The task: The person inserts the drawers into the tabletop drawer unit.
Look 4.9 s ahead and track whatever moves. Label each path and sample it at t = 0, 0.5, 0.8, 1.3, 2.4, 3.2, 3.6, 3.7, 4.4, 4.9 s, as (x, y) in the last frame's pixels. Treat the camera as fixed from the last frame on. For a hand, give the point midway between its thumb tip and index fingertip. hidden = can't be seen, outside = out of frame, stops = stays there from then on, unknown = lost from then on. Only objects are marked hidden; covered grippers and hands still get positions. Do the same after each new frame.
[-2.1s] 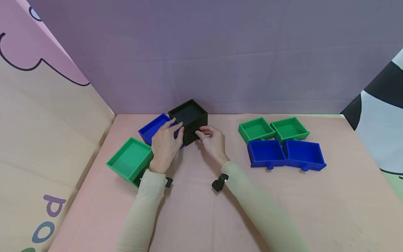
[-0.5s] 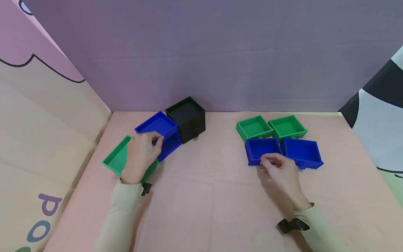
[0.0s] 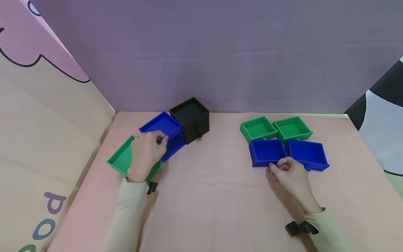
blue drawer: (268, 153) (268, 152) (268, 152) (268, 152) (256, 152) (243, 151) (228, 150) (226, 150) (206, 153) (189, 158)
right hand: (277, 163) (275, 166) (275, 165) (276, 163) (268, 162) (256, 161) (244, 161) (243, 161) (224, 162) (207, 166)

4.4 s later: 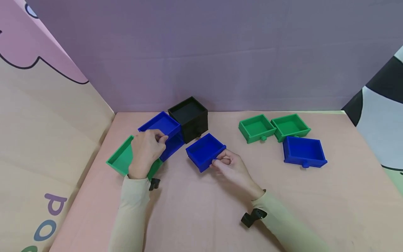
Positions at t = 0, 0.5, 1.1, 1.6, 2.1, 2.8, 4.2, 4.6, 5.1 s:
blue drawer: (205, 152) (189, 157) (181, 155) (177, 155) (177, 153) (176, 151) stops
right hand: (223, 160) (206, 165) (198, 164) (195, 162) (194, 162) (193, 160) (192, 158) stops

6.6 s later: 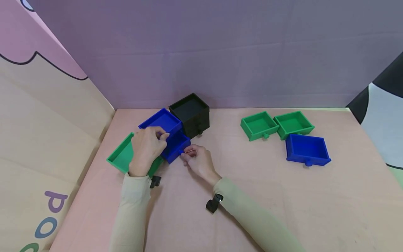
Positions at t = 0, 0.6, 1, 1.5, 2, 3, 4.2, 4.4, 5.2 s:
right hand: (191, 153) (188, 150) (187, 150) (207, 159) (242, 153) (307, 158) (309, 160) (311, 160) (316, 157)

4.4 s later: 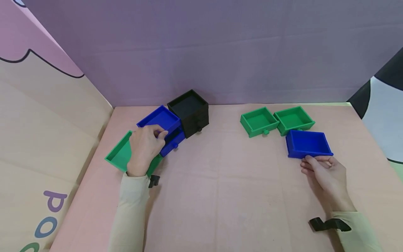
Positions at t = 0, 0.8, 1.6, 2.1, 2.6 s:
blue drawer: (309, 144) (311, 141) (297, 144) (289, 143) (276, 145)
right hand: (311, 156) (317, 154) (308, 157) (301, 155) (289, 156)

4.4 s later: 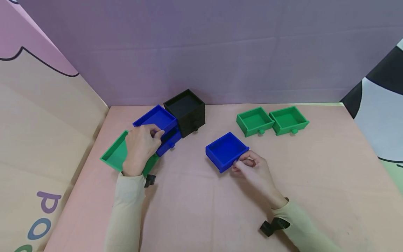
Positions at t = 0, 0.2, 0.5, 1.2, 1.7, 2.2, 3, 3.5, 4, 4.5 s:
blue drawer: (227, 151) (221, 151) (214, 150) (203, 150) (193, 150) (184, 150) (178, 147) (176, 146) (175, 144) (174, 143)
right hand: (243, 161) (238, 160) (231, 160) (221, 159) (212, 160) (203, 158) (195, 155) (194, 154) (194, 151) (191, 151)

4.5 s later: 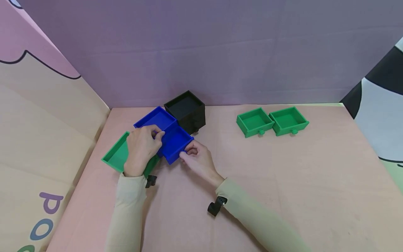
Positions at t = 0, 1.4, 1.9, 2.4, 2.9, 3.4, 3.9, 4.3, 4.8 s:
blue drawer: (174, 143) (174, 143) (173, 143) (172, 143) (172, 142) (171, 142) (170, 141) (170, 141) (169, 137)
right hand: (192, 152) (191, 154) (189, 152) (188, 150) (187, 148) (185, 146) (184, 145) (183, 143) (181, 141)

